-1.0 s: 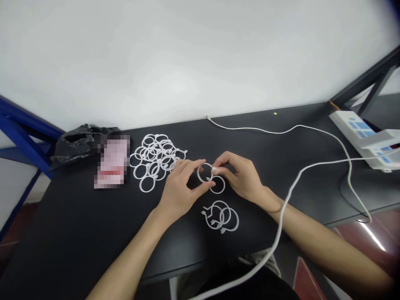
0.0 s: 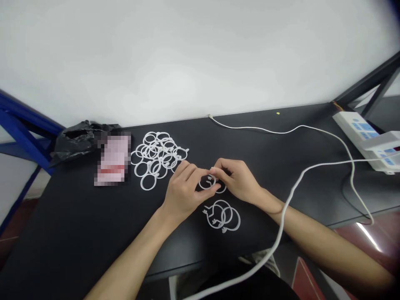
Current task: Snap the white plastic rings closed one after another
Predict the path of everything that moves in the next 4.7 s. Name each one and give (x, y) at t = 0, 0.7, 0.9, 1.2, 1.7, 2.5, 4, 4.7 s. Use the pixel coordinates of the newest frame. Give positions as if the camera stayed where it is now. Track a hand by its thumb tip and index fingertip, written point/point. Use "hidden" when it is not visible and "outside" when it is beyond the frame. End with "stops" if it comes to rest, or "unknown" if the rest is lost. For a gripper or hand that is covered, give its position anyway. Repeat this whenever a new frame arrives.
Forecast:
white plastic snap ring: (208, 181) (205, 171) (204, 167) (204, 167) (205, 169) (205, 168) (208, 175) (170, 168)
left hand: (217, 181)/(210, 177) (213, 174)/(205, 167) (206, 169)/(207, 163) (207, 167)/(209, 162) (203, 165)/(206, 163) (201, 163)/(204, 161) (217, 179)/(213, 166) (180, 172)/(173, 155)
right hand: (209, 168)/(219, 179) (211, 169)/(210, 165) (212, 167)/(207, 160) (211, 167)/(212, 164) (210, 171)/(209, 169) (211, 169)/(208, 163) (213, 168)/(213, 170) (219, 177)/(215, 176)

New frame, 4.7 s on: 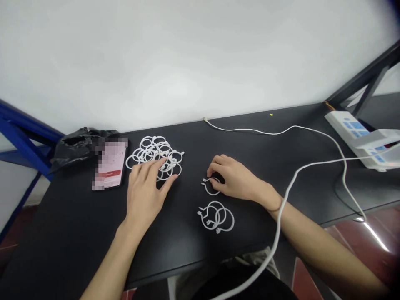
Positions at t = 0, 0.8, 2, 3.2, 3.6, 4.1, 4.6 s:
white plastic snap ring: (165, 171) (163, 181) stops
white plastic snap ring: (212, 186) (206, 172) (205, 177) (195, 174) (196, 174) (203, 173) (203, 172)
left hand: (174, 175)/(168, 159) (184, 182)/(180, 169) (217, 184)/(208, 167) (205, 174)/(200, 174) (207, 174)/(201, 171) (201, 168)/(203, 165) (199, 166)/(202, 162)
right hand: (213, 179)/(209, 177) (211, 166)/(213, 168) (208, 167)/(212, 170) (205, 166)/(201, 168) (205, 165)/(202, 168) (205, 169)/(202, 161) (206, 168)/(202, 160)

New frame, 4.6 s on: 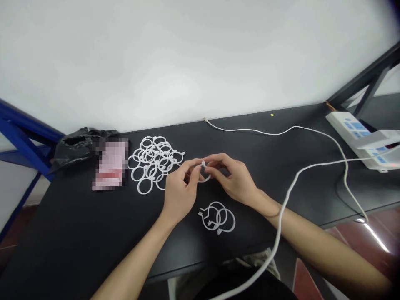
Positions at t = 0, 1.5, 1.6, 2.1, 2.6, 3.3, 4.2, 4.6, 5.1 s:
white plastic snap ring: (204, 172) (203, 171) (203, 171) (180, 159) (184, 162) (189, 166) stops
white plastic snap ring: (211, 218) (211, 218) (211, 218) (211, 218) (205, 182) (204, 166) (206, 173) (208, 180) (208, 180)
white plastic snap ring: (226, 221) (226, 221) (226, 221) (226, 221) (215, 192) (210, 181) stops
white plastic snap ring: (217, 212) (217, 212) (217, 212) (217, 212) (212, 182) hidden (209, 169) stops
left hand: (200, 166)/(203, 162) (208, 176)/(204, 160) (209, 177)/(205, 161) (187, 162)/(181, 150) (190, 167)/(193, 153) (206, 171)/(205, 171) (212, 180)/(208, 162) (218, 187)/(207, 173) (219, 188)/(214, 173)
right hand: (207, 169)/(203, 160) (209, 165)/(211, 166) (210, 164)/(212, 167) (202, 199)/(206, 182) (207, 176)/(212, 175) (211, 164)/(209, 163) (212, 168)/(210, 167) (209, 172)/(213, 173) (210, 170)/(216, 170)

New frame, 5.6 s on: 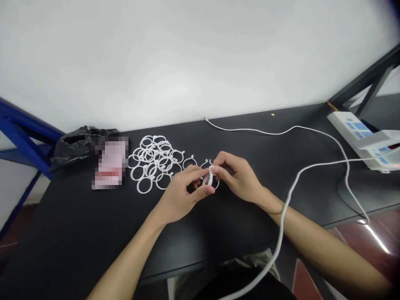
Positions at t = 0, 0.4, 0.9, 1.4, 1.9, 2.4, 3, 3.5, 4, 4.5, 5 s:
white plastic snap ring: (208, 178) (206, 179) (205, 180) (200, 174) (203, 170) (203, 169) (204, 167) (205, 177) (204, 176) (183, 162) (191, 164)
white plastic snap ring: (212, 181) (212, 181) (212, 181) (212, 181) (212, 181) (212, 181) (212, 181) (212, 181) (212, 181) (212, 181) (217, 174)
left hand: (217, 187)/(215, 182) (218, 185)/(211, 172) (213, 182)/(210, 176) (209, 177)/(204, 170) (202, 169)/(204, 166) (201, 167)/(203, 164) (200, 167)/(205, 162) (203, 169)/(204, 167) (214, 181)/(209, 162) (194, 164)/(186, 151) (197, 168)/(198, 159)
right hand: (211, 168)/(216, 173) (209, 167)/(217, 174) (208, 166)/(217, 178) (204, 173)/(205, 171) (207, 169)/(208, 165) (207, 169)/(207, 166) (209, 166)/(210, 165) (208, 172)/(204, 167) (208, 170)/(211, 172) (206, 169)/(206, 159) (212, 168)/(212, 168)

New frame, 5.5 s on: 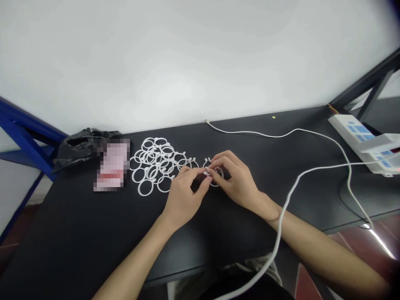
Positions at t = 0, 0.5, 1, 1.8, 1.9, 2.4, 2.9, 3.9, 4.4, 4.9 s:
white plastic snap ring: (214, 176) (202, 178) (207, 177) (206, 175) (206, 176) (209, 181) (209, 180) (199, 174) (204, 175) (204, 175)
left hand: (208, 177)/(209, 172) (200, 169)/(204, 169) (216, 183)/(212, 165) (214, 180)/(206, 161) (215, 183)/(210, 165) (216, 191)/(214, 174) (219, 188)/(212, 172) (207, 178)/(202, 167) (203, 169)/(204, 171) (200, 167)/(202, 169)
right hand: (211, 170)/(212, 170) (213, 170)/(210, 158) (213, 169)/(212, 167) (211, 170)/(213, 170) (211, 171)/(214, 171) (213, 171)/(211, 173) (212, 168)/(220, 174) (207, 172)/(206, 169) stops

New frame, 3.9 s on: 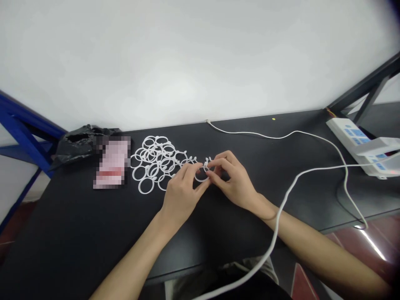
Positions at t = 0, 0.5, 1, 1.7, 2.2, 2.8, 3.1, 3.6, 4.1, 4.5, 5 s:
white plastic snap ring: (201, 172) (206, 174) (207, 173) (208, 176) (209, 175) (200, 169) (188, 165) (196, 168) (194, 168) hidden hidden
white plastic snap ring: (211, 165) (211, 165) (211, 165) (211, 165) (211, 165) (211, 165) (212, 167) (219, 172) (219, 179) (209, 174) (209, 176)
left hand: (209, 176)/(204, 166) (205, 168)/(206, 170) (202, 166)/(204, 168) (207, 171)/(210, 168) (214, 181)/(209, 164) (203, 172)/(201, 158) (189, 166)/(185, 149) (202, 170)/(202, 159) (220, 182)/(219, 171) (204, 166)/(205, 165) (208, 171)/(208, 167)
right hand: (210, 171)/(208, 168) (211, 171)/(208, 167) (213, 170)/(210, 166) (210, 173)/(208, 168) (212, 168)/(213, 169) (213, 164)/(213, 157) (210, 171)/(213, 161) (216, 164)/(216, 164) (213, 169)/(218, 172) (218, 175)/(208, 165) (216, 170)/(219, 171)

